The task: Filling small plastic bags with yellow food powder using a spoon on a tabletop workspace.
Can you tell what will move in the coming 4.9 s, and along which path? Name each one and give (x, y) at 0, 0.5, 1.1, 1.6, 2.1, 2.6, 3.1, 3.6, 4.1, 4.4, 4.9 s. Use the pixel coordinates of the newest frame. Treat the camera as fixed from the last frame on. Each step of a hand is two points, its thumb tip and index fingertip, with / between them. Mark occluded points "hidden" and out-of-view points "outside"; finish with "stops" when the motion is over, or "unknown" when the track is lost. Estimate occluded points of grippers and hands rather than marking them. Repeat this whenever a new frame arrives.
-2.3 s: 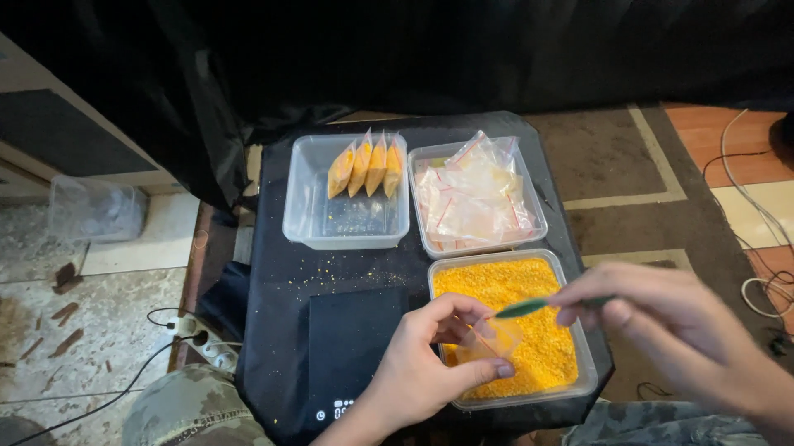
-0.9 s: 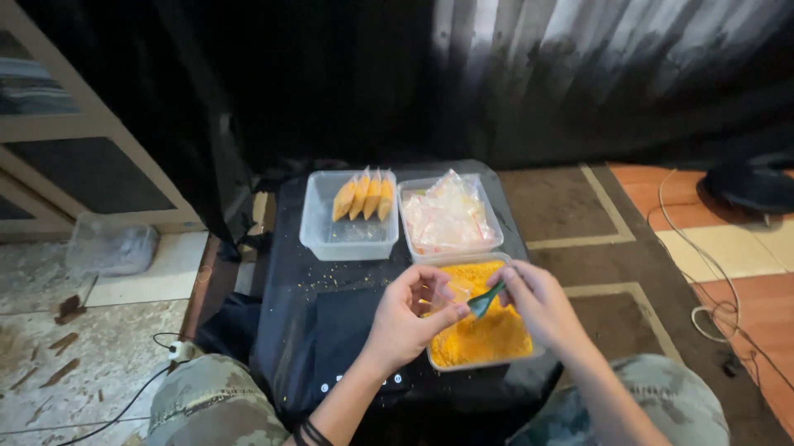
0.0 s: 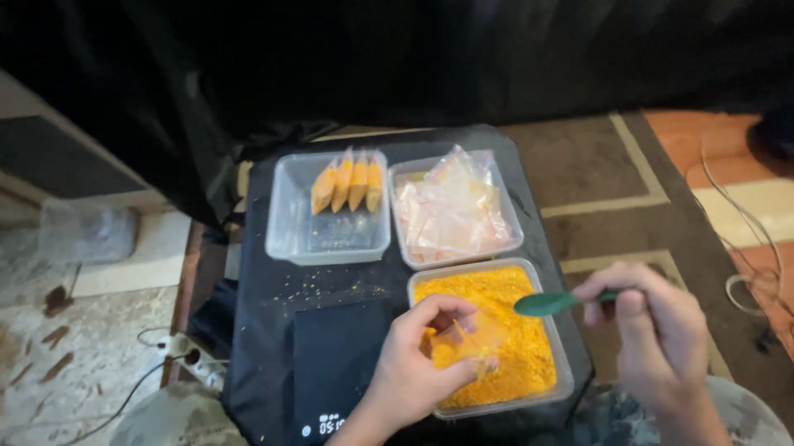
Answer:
green plastic spoon: (568, 300) (551, 296) (532, 305) (499, 337) stops
small clear zip bag: (471, 339) (468, 331) (473, 334) (471, 338) (525, 311) (539, 307) (532, 304) (526, 310) (526, 313) stops
left hand: (495, 360)/(474, 314) (497, 349)/(476, 308) (497, 357)/(469, 313) (495, 364)/(467, 317) (454, 347)/(463, 352) (473, 356)/(487, 337) outside/(417, 412) outside/(443, 391) outside/(428, 403) outside/(433, 402) outside/(436, 401)
right hand: (628, 293)/(581, 298) (573, 284)/(549, 295) (563, 289)/(557, 262) (543, 314)/(531, 280) (517, 325)/(513, 293) (528, 315)/(528, 288) (521, 312)/(525, 282) (520, 320)/(516, 292) (521, 322)/(523, 286) (516, 324)/(515, 291) (511, 322)/(511, 303)

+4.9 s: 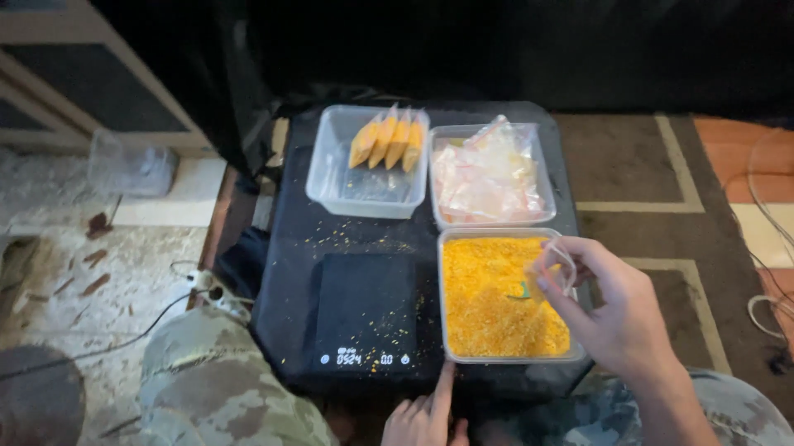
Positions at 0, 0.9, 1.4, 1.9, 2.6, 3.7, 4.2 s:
green plastic spoon: (525, 291) (525, 291) (525, 291) (525, 291) hidden (550, 292) (551, 246)
small clear zip bag: (550, 270) (567, 278) (558, 272) (555, 274) (515, 298) (476, 272) (473, 268)
left hand: (459, 426)/(447, 354) (524, 333)/(499, 330) (513, 354)/(494, 371) (491, 337)/(506, 319) (520, 319)/(501, 296) (491, 296)/(485, 246) (480, 277)/(492, 248)
right hand: (539, 277)/(541, 259) (557, 275)/(558, 271) (554, 270)/(553, 265) (549, 275)/(547, 265) (554, 291)/(518, 272) (568, 281)/(571, 284) (568, 262)/(547, 247)

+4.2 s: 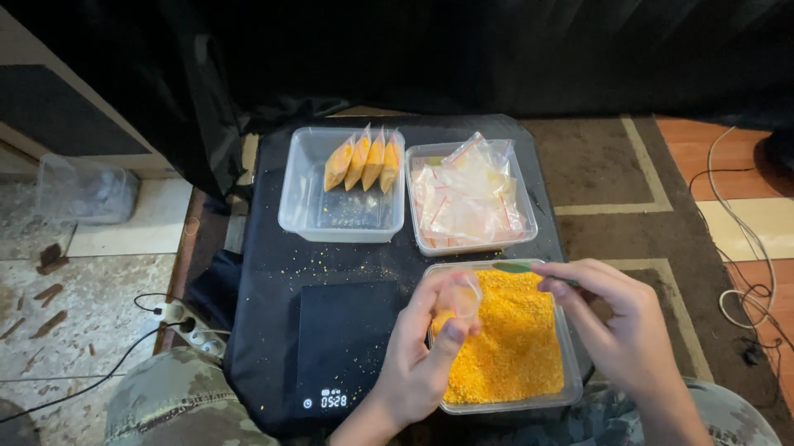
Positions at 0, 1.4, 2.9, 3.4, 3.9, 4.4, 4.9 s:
green plastic spoon: (533, 269) (589, 285) (569, 275) (514, 297) (570, 282) (565, 278) (505, 314)
small clear zip bag: (457, 305) (483, 315) (482, 313) (464, 304) (481, 316) (479, 310) (468, 302)
left hand: (464, 318)/(475, 280) (504, 330)/(492, 290) (502, 326)/(493, 294) (487, 315)/(483, 284) (502, 327)/(494, 298) (497, 323)/(491, 293) (485, 313)/(484, 284)
right hand: (553, 287)/(530, 271) (633, 289)/(599, 283) (609, 278)/(576, 272) (540, 291)/(512, 291) (624, 270)/(586, 267) (608, 282)/(572, 274) (529, 304)/(500, 306)

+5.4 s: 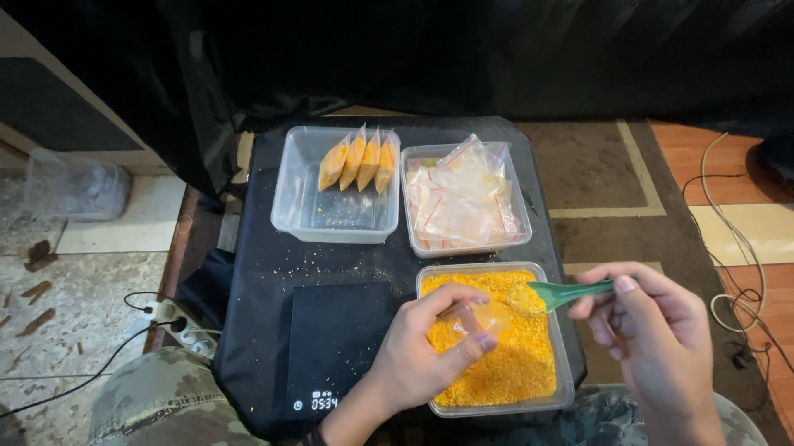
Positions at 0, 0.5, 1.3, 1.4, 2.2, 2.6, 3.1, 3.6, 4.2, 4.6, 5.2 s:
green plastic spoon: (566, 292) (552, 285) (546, 299) (559, 297) (522, 302) (503, 318) (569, 296) (566, 290) (504, 308) (560, 293) (569, 283)
small clear zip bag: (471, 323) (471, 319) (468, 323) (473, 323) (468, 316) (462, 317) (474, 325) (469, 323) (457, 315) (469, 321) (469, 319)
left hand: (494, 335)/(488, 303) (493, 334)/(485, 300) (492, 335)/(482, 307) (494, 338)/(487, 308) (489, 332)/(480, 302) (487, 332)/(474, 296) (496, 342)/(490, 303) (491, 336)/(486, 303) (478, 324)/(481, 297) (491, 333)/(486, 302) (491, 335)/(481, 300)
right hand: (617, 278)/(579, 280) (593, 286)/(558, 283) (582, 280)/(548, 289) (599, 275)/(564, 284) (560, 298)/(527, 294) (525, 303)/(499, 312) (623, 277)/(581, 281) (613, 290)/(575, 281) (532, 298)/(501, 300) (614, 275)/(573, 282) (627, 295)/(587, 280)

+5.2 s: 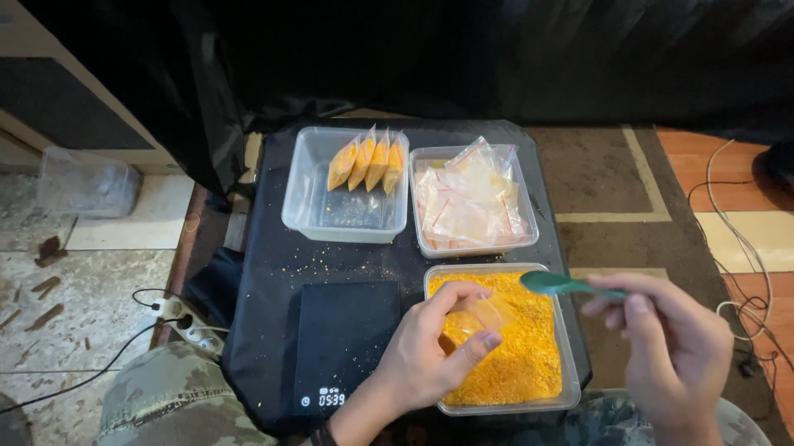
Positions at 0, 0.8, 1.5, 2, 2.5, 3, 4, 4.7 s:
green plastic spoon: (573, 285) (506, 301) (542, 312) (529, 317) (544, 309) (539, 307) (512, 275) (552, 301)
small clear zip bag: (474, 318) (463, 317) (478, 329) (473, 323) (477, 324) (486, 329) (462, 297) (472, 343)
left hand: (495, 333)/(486, 300) (481, 340)/(467, 289) (503, 346)/(490, 300) (495, 341)/(479, 295) (499, 343)/(483, 300) (509, 353)/(493, 306) (479, 324)/(468, 279) (494, 362)/(478, 324)
right hand: (631, 297)/(591, 282) (540, 288)/(508, 290) (615, 326)/(567, 312) (556, 301)/(528, 310) (575, 284)/(547, 300) (605, 302)/(564, 304) (551, 284)/(523, 275) (602, 290)/(562, 295)

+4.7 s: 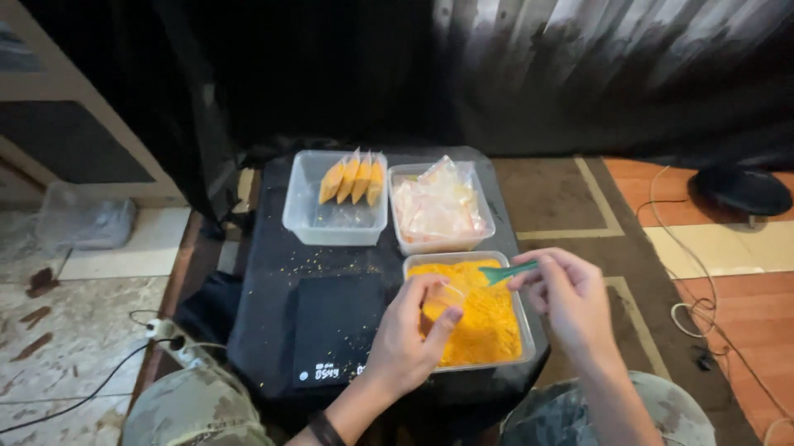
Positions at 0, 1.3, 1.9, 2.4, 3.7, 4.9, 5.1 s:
green plastic spoon: (504, 273) (466, 300) (515, 273) (508, 278) (492, 281) (497, 290) (507, 277)
small clear zip bag: (442, 301) (425, 282) (447, 305) stops
left hand: (457, 308)/(447, 291) (436, 287)/(433, 280) (465, 316)/(452, 291) stops
right hand: (538, 259)/(511, 268) (490, 282)/(468, 292) (548, 257)/(519, 264) (537, 265)/(510, 273) (525, 269)/(496, 273) (516, 267)/(495, 285) (533, 255)/(509, 269)

